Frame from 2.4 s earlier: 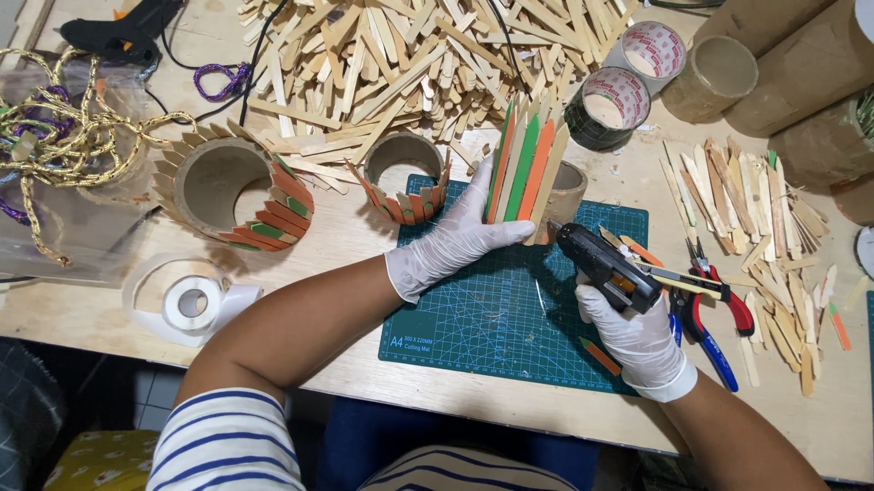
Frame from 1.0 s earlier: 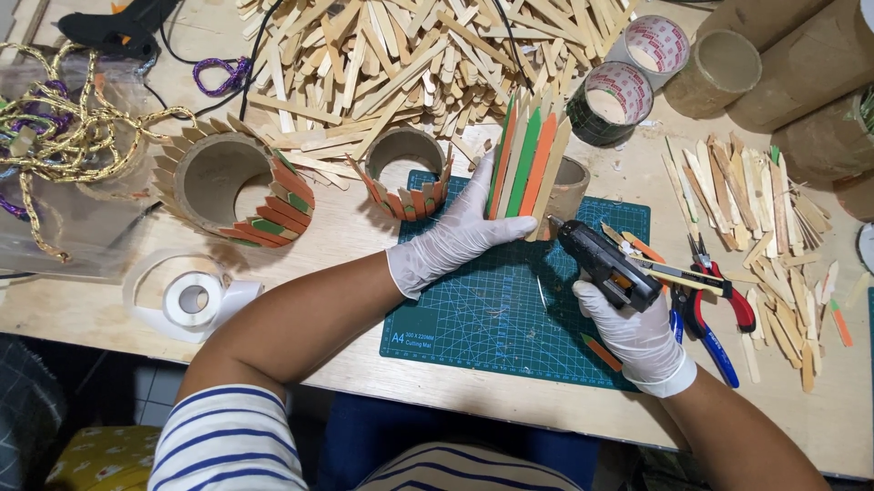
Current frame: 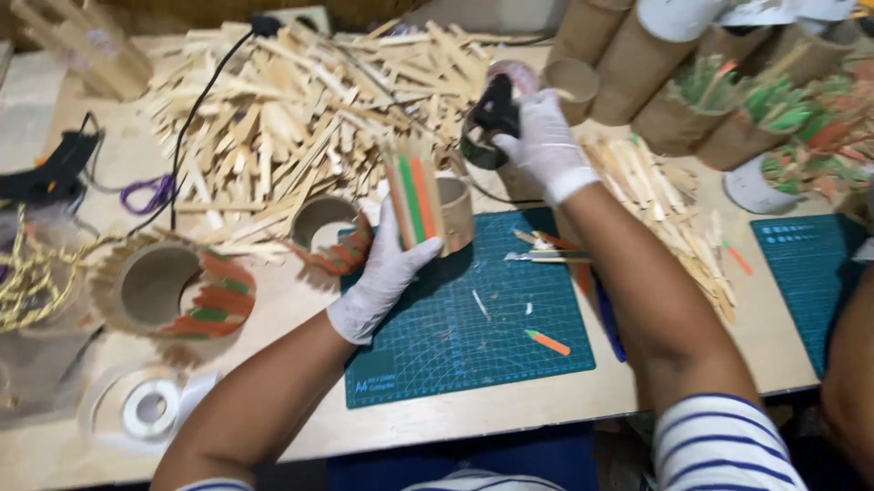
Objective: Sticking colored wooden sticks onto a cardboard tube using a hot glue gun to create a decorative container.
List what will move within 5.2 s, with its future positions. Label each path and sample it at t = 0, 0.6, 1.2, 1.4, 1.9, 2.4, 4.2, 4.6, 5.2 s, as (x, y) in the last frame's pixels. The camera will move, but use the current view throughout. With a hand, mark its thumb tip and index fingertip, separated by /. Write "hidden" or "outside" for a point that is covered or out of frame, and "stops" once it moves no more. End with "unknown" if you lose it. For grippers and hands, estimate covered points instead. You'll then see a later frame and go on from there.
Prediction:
green pointed wooden stick: hidden hidden hidden hidden hidden hidden (795, 94) (821, 85) (612, 176)
right hand: (496, 141)/(513, 107) (759, 111)/(762, 82) (796, 66)/(812, 48) (793, 50)/(791, 39) (870, 31)/(867, 33) (795, 121)/(794, 116) (830, 67)/(836, 55) outside unknown

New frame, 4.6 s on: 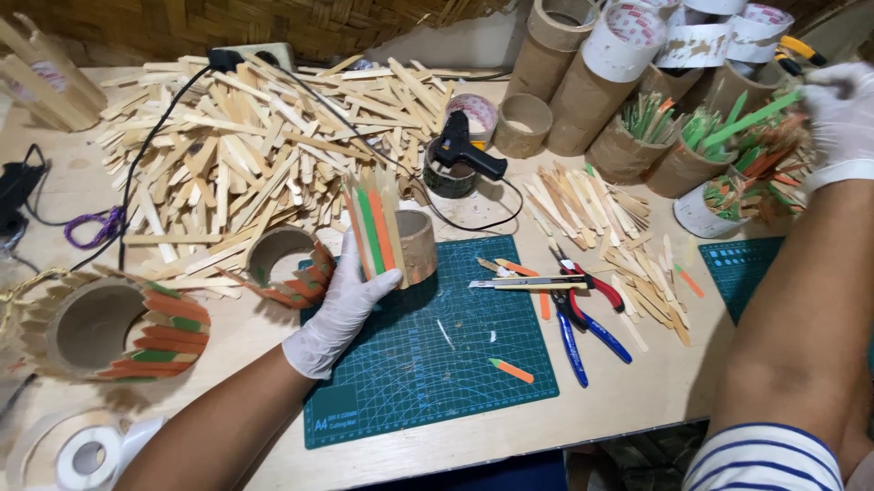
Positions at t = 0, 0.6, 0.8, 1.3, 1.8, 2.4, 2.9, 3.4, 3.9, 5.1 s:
cardboard tube partly covered with colored sticks: (392, 240) (410, 242) (412, 248) (410, 252) (408, 254) (408, 250) (408, 253) (407, 255) (409, 253) (404, 248)
green pointed wooden stick: (754, 117) (570, 203) (448, 259) (426, 257) (426, 253) (423, 252) (420, 254) (422, 256) (421, 257) (410, 250)
left hand: (400, 271)/(374, 210) (422, 274)/(389, 218) (411, 284)/(397, 227) (410, 285)/(396, 225) (410, 288)/(396, 226) (409, 288)/(393, 225) (409, 288)/(394, 226) (411, 286)/(396, 227) (412, 289)/(394, 227) (409, 284)/(383, 222)

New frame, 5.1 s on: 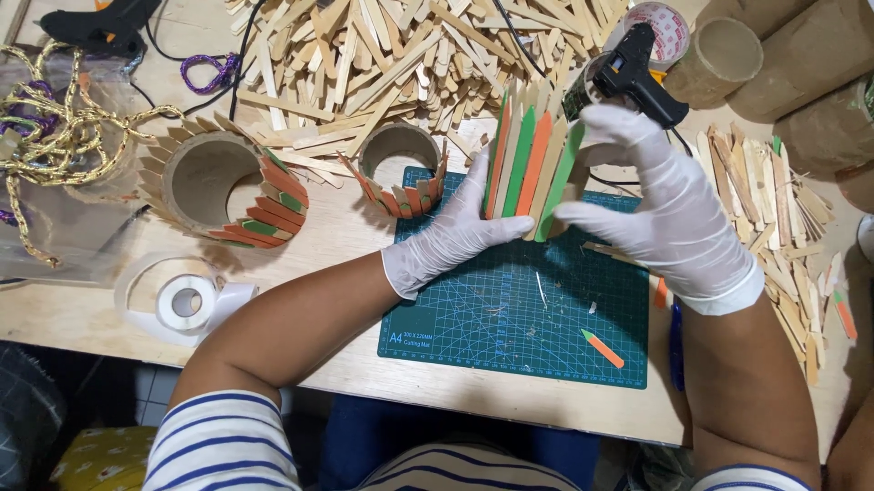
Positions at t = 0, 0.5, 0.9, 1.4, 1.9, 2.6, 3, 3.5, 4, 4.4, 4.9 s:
cardboard tube partly covered with colored sticks: (533, 175) (526, 161) (530, 162) (591, 184) (729, 77) (823, 4) (730, 66) (562, 150) (557, 175) (553, 178) (545, 171)
black hot glue gun: (634, 71) (634, 71) (634, 71) (634, 71) (634, 71) (634, 71) (634, 71) (623, 59) (779, 128) (652, 236) (634, 248)
green pointed wooden stick: (560, 181) (553, 167) (561, 176) (606, 216) (679, 192) (833, 65) (638, 123) (580, 141) (564, 164) (563, 175) (557, 172)
left hand: (531, 219)/(512, 137) (528, 208)/(500, 128) (536, 219)/(492, 118) (581, 236)/(544, 115) (691, 125)/(621, 28) (759, 85)/outside (729, 170)/outside (557, 186)/(535, 126) (563, 209)/(550, 139) (553, 227)/(532, 148) (548, 219)/(519, 137)
right hand: (556, 212)/(586, 112) (542, 205)/(565, 141) (681, 181)/(705, 129) (633, 228)/(637, 202) (644, 234)/(642, 210) (652, 233)/(657, 197) (651, 228)/(650, 198) (625, 122)/(653, 42) (696, 193)/(696, 211) (617, 264)/(627, 231) (610, 274)/(612, 246)

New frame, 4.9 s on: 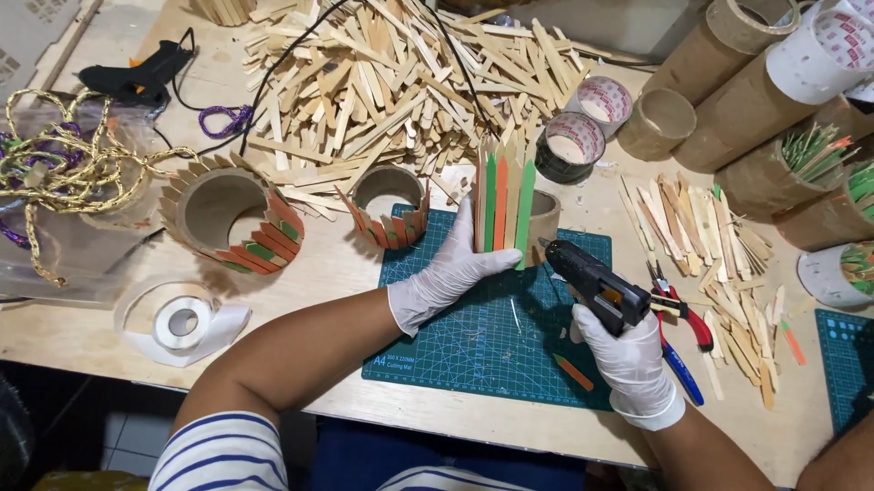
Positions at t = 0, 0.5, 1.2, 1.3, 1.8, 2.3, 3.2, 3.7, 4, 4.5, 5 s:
right hand: (577, 306)/(578, 281) (564, 301)/(566, 303) (568, 299)/(569, 301) (565, 298)/(566, 304) (567, 300)/(571, 302) (565, 298)/(573, 301) (563, 300)/(567, 302) (562, 299)/(566, 299) (560, 299)/(563, 296) (558, 301)/(565, 299) (557, 306)/(570, 307)

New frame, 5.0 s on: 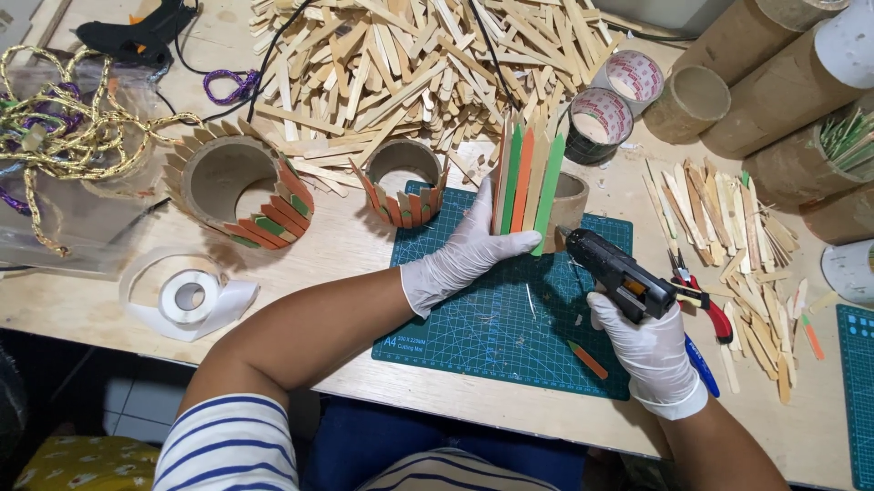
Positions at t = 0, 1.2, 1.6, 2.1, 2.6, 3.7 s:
black hot glue gun: (621, 271) (619, 272) (621, 270) (621, 267) (608, 272) (614, 110)
left hand: (539, 240)/(519, 174) (541, 239)/(517, 171) (543, 242)/(517, 168) (545, 239)/(514, 162) (549, 236)/(507, 151) (543, 230)/(512, 150)
right hand: (574, 294)/(587, 295) (576, 285)/(591, 267) (583, 281)/(595, 272) (582, 282)/(597, 280) (585, 277)/(608, 276) outside

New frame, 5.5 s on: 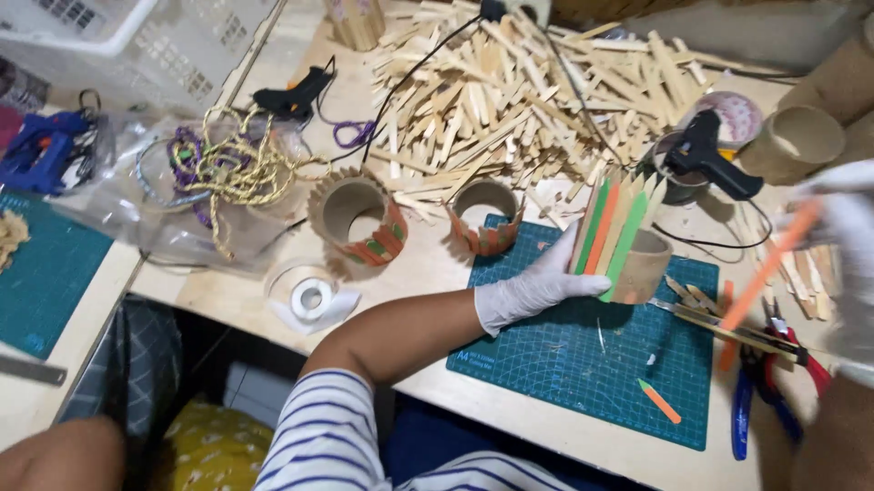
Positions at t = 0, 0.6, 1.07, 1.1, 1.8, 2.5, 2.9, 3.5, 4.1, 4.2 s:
cardboard tube partly covered with colored sticks: (624, 245) (621, 253) (617, 256) (616, 256) (615, 257) (613, 256) (614, 255) (618, 242) (566, 292) (564, 294)
green pointed wooden stick: (624, 245) (621, 254) (623, 259) (622, 259) (625, 260) (624, 260) (625, 260) (636, 256) (572, 318) (572, 320)
orange pointed wooden stick: (769, 266) (644, 274) (636, 273) (636, 273) (634, 270) (633, 269) (634, 268) (646, 264) (583, 322) (583, 325)
left hand: (618, 282)/(609, 205) (616, 289)/(620, 219) (608, 294)/(615, 223) (608, 294)/(615, 223) (610, 295)/(614, 222) (609, 293)/(611, 220) (612, 296)/(613, 220) (616, 294)/(587, 195) (568, 348)/(563, 256) (561, 347)/(558, 248)
right hand: (782, 202)/(791, 184) (654, 251)/(672, 211) (647, 250)/(663, 211) (646, 251)/(662, 211) (641, 250)/(658, 214) (641, 250)/(658, 214) (635, 255)/(662, 200) (687, 285)/(695, 216) (665, 374)/(667, 338) (688, 400)/(692, 365)

